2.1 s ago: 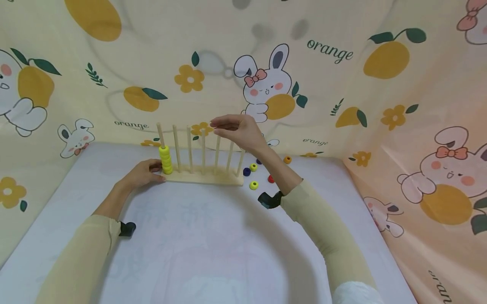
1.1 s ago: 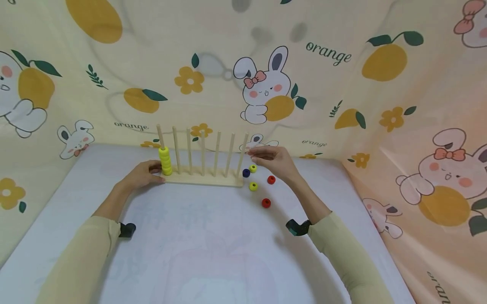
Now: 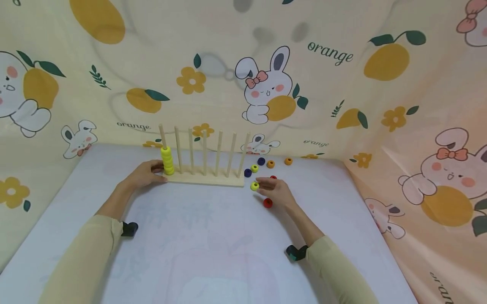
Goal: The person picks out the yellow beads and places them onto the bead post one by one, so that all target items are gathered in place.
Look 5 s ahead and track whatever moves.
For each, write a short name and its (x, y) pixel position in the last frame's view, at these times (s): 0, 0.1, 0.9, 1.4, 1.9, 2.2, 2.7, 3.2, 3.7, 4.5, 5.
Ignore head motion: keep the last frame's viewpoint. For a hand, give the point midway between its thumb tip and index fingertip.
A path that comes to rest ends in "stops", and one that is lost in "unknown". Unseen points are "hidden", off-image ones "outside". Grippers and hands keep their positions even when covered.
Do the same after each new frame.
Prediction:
yellow bead: (255, 186) (255, 186) (255, 186) (255, 183) (259, 170) (261, 158) (263, 140) (253, 129) (231, 117) (198, 115) (177, 115)
right hand: (261, 185) (261, 185) (258, 186) (258, 183) (262, 170) (263, 160) (266, 140) (255, 129) (234, 119) (201, 117) (180, 116)

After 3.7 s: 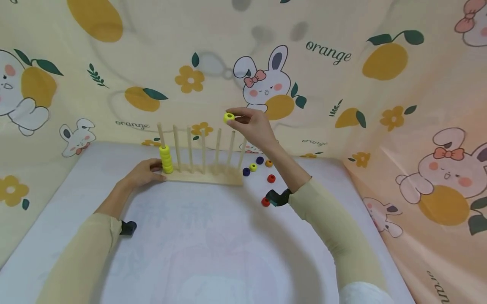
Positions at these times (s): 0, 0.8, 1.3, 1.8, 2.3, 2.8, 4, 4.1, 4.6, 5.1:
yellow bead: (229, 117) (196, 114) (176, 114) (158, 121) (158, 128) (163, 144) stops
right hand: (232, 118) (199, 116) (178, 115) (163, 121) (163, 122) (176, 116) (237, 122) (239, 125) (256, 132) (260, 146)

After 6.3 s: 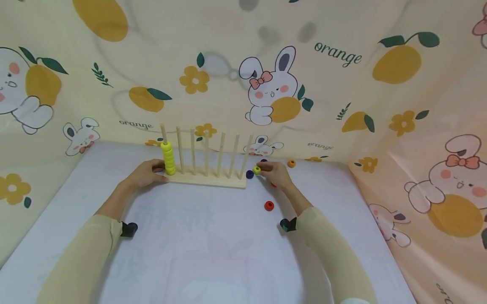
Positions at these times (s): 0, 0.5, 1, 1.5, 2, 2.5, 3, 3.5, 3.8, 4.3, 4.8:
yellow bead: (256, 170) (257, 170) (258, 169) (259, 161) (260, 152) (260, 139) (256, 126) (238, 117) (224, 115) (205, 115) (185, 115)
right hand: (262, 168) (260, 169) (260, 167) (262, 162) (262, 152) (262, 139) (258, 127) (240, 118) (227, 116) (207, 116) (188, 116)

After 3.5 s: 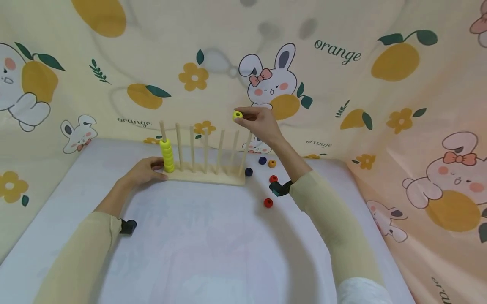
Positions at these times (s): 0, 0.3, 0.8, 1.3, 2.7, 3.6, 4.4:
yellow bead: (237, 115) (224, 113) (205, 112) (185, 113) (160, 121) (165, 137) (165, 137)
right hand: (240, 115) (226, 113) (207, 113) (188, 114) (166, 121) (186, 113) (232, 125)

